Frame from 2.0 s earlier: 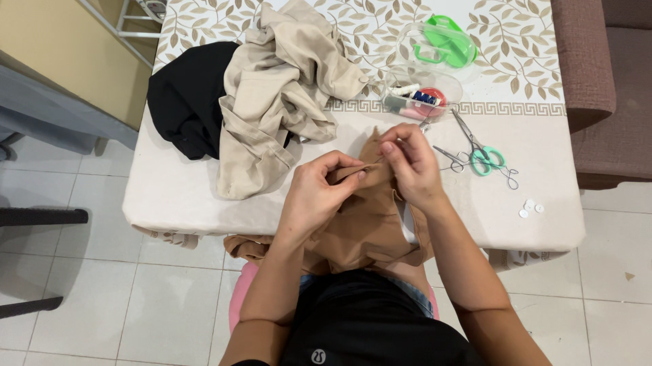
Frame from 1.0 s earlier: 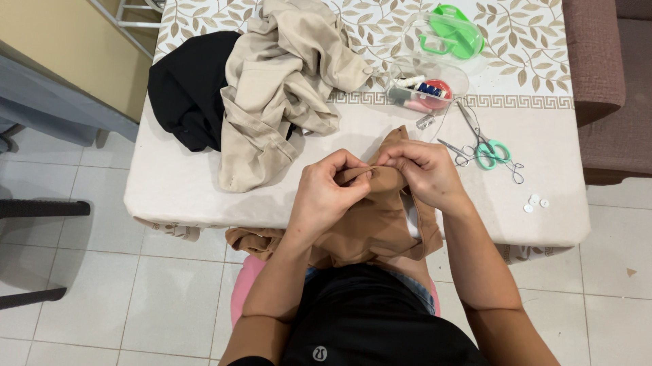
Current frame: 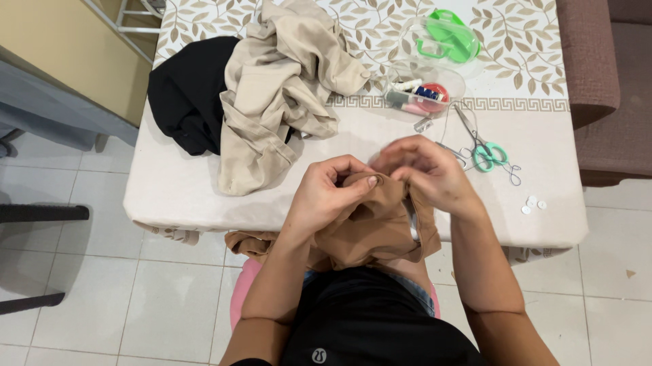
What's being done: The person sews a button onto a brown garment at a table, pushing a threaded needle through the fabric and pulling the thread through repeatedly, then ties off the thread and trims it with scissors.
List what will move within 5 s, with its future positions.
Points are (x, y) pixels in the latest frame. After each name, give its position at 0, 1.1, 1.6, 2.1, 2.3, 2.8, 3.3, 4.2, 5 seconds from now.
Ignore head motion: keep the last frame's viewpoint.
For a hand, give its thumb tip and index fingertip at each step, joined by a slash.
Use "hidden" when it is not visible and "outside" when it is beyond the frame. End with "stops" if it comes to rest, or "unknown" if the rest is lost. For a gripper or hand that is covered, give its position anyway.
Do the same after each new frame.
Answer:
brown garment: (367, 226) (365, 213) (371, 215) (361, 213) (369, 216) (359, 212) (368, 217) (367, 216) (373, 220)
needle with dark thread: (381, 173) (482, 148) (394, 131) (524, 116) (409, 129) (524, 121) (375, 139) (385, 148) (388, 153)
left hand: (372, 180)/(374, 178) (332, 123)/(334, 123) (358, 133)/(359, 134) (310, 123)/(312, 126) (351, 133)/(355, 130) (304, 123)/(305, 124) (362, 141)/(363, 137) (367, 147)/(367, 135) (379, 160)/(379, 144)
right hand: (394, 173)/(390, 153) (537, 131)/(527, 126) (395, 143)/(395, 132) (526, 101)/(530, 102) (413, 129)/(415, 122) (525, 111)/(526, 117) (382, 141)/(387, 136) (396, 157)/(393, 145) (393, 161)/(394, 155)

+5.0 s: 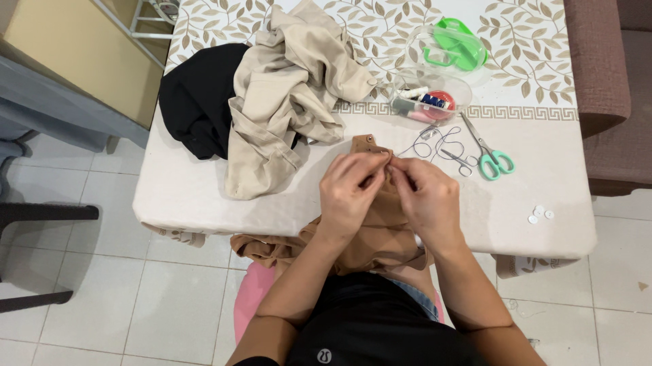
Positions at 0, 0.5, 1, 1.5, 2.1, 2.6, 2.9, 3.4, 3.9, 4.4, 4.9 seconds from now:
needle with dark thread: (390, 161) (417, 151) (415, 138) (521, 123) (435, 121) (430, 123) (541, 101) (388, 162) (534, 119) (397, 146) (488, 102)
left hand: (381, 168)/(381, 152) (385, 184)/(393, 173) (376, 175)/(377, 163) (352, 169)/(354, 159) (354, 172)/(360, 161) (356, 171)/(362, 162) (347, 165)/(351, 155) (361, 171)/(368, 162) (346, 161)/(350, 153) (358, 172)/(369, 169) (361, 165)/(365, 156)
right hand: (395, 169)/(396, 163) (421, 162)/(419, 145) (435, 128)/(430, 124) (540, 93)/(541, 84) (436, 120)/(431, 121) (449, 118)/(438, 118) (559, 79)/(547, 76) (388, 162)/(386, 161) (575, 88)/(560, 95) (406, 138)/(393, 149) (502, 83)/(504, 94)

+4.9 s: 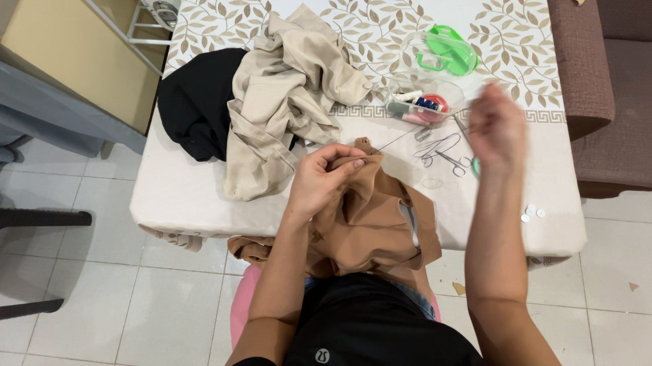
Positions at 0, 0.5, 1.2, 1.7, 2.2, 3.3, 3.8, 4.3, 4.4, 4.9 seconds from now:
needle with dark thread: (479, 104) (488, 105) (386, 142) (382, 162) (384, 165) (387, 167) (388, 170) (379, 162) (381, 159) (389, 163)
left hand: (357, 164)/(361, 156) (358, 155)/(360, 148) (366, 165)/(366, 159) (371, 172)/(369, 165) (371, 175)/(370, 167) (374, 174)/(377, 164) (375, 176)/(380, 164) (370, 164)/(372, 158) (371, 162)/(373, 156) (385, 166)/(389, 160)
right hand: (492, 85)/(494, 95) (495, 93)/(486, 100) (394, 142)/(393, 139) (390, 162)/(386, 159) (389, 167)/(386, 165) (394, 170)/(391, 167) (400, 172)/(397, 159) (399, 150)/(399, 139) (392, 159)/(392, 147) (399, 158)/(399, 172)

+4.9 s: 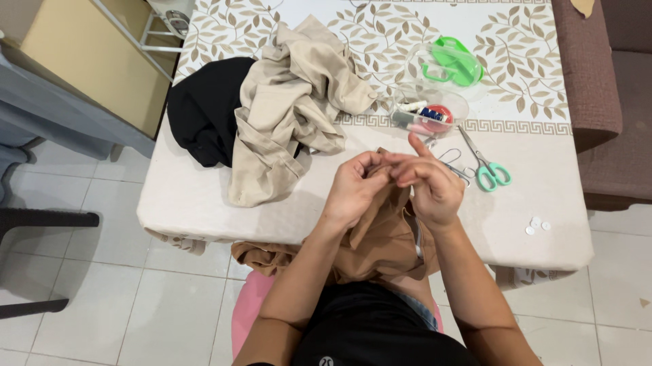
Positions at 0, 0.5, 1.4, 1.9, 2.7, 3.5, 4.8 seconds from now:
brown garment: (377, 232) (378, 231) (368, 224) (364, 219) (366, 221) (371, 226) (371, 228)
needle with dark thread: (393, 171) (392, 167) (400, 141) (508, 140) (503, 129) (439, 133) (379, 159)
left hand: (390, 173)/(393, 167) (387, 168)/(393, 168) (350, 142)/(349, 143) (305, 139)/(306, 142) (312, 140)/(314, 140) (357, 153)/(357, 149) (371, 165)/(367, 152)
right hand: (404, 166)/(403, 179) (399, 163)/(399, 159) (404, 148)/(404, 136) (515, 127)/(517, 137) (499, 121)/(500, 126) (441, 136)/(445, 133) (384, 168)/(386, 156)

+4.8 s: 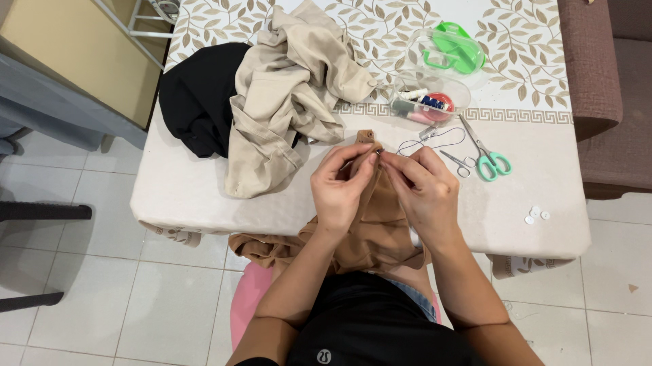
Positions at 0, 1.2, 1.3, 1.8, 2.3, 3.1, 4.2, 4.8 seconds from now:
needle with dark thread: (380, 154) (393, 173) (392, 165) (561, 122) (387, 165) (379, 167) (453, 114) (452, 128)
left hand: (371, 159)/(368, 146) (383, 181)/(383, 168) (382, 179)/(383, 166) (351, 173)/(357, 163) (359, 180)/(367, 170) (358, 178)/(366, 168) (368, 172)/(370, 163) (364, 155)/(362, 153)
right hand: (385, 163)/(387, 150) (399, 173)/(394, 165) (400, 161)/(396, 158) (613, 91)/(609, 91) (401, 159)/(392, 159) (388, 158)/(386, 160) (472, 102)/(471, 108) (456, 120)/(453, 121)

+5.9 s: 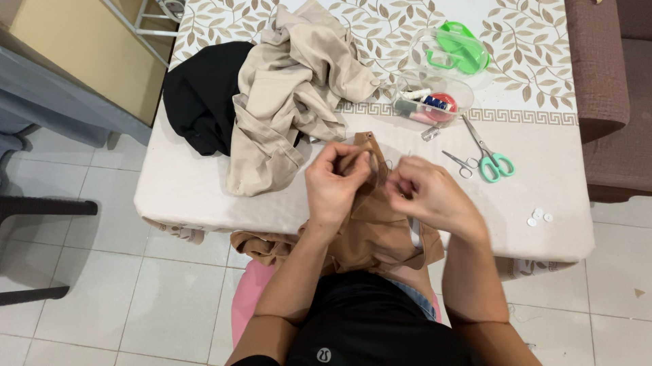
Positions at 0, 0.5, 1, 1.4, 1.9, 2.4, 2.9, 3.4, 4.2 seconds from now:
needle with dark thread: (389, 181) (398, 139) (399, 143) (446, 101) (430, 105) (464, 126) (385, 155) (408, 151) (444, 136)
left hand: (365, 157)/(359, 151) (369, 159)/(365, 151) (376, 173)/(377, 162) (382, 172)/(385, 163) (378, 172)/(380, 166) (355, 151)/(355, 154) (376, 159)/(376, 159) (389, 161)/(389, 161) (396, 155)/(395, 154)
right hand: (392, 196)/(397, 189) (398, 141)/(392, 127) (412, 129)/(412, 141) (452, 95)/(451, 117) (440, 104)/(430, 116) (470, 133)/(473, 118) (392, 160)/(393, 151) (418, 157)/(414, 147) (471, 171)/(474, 157)

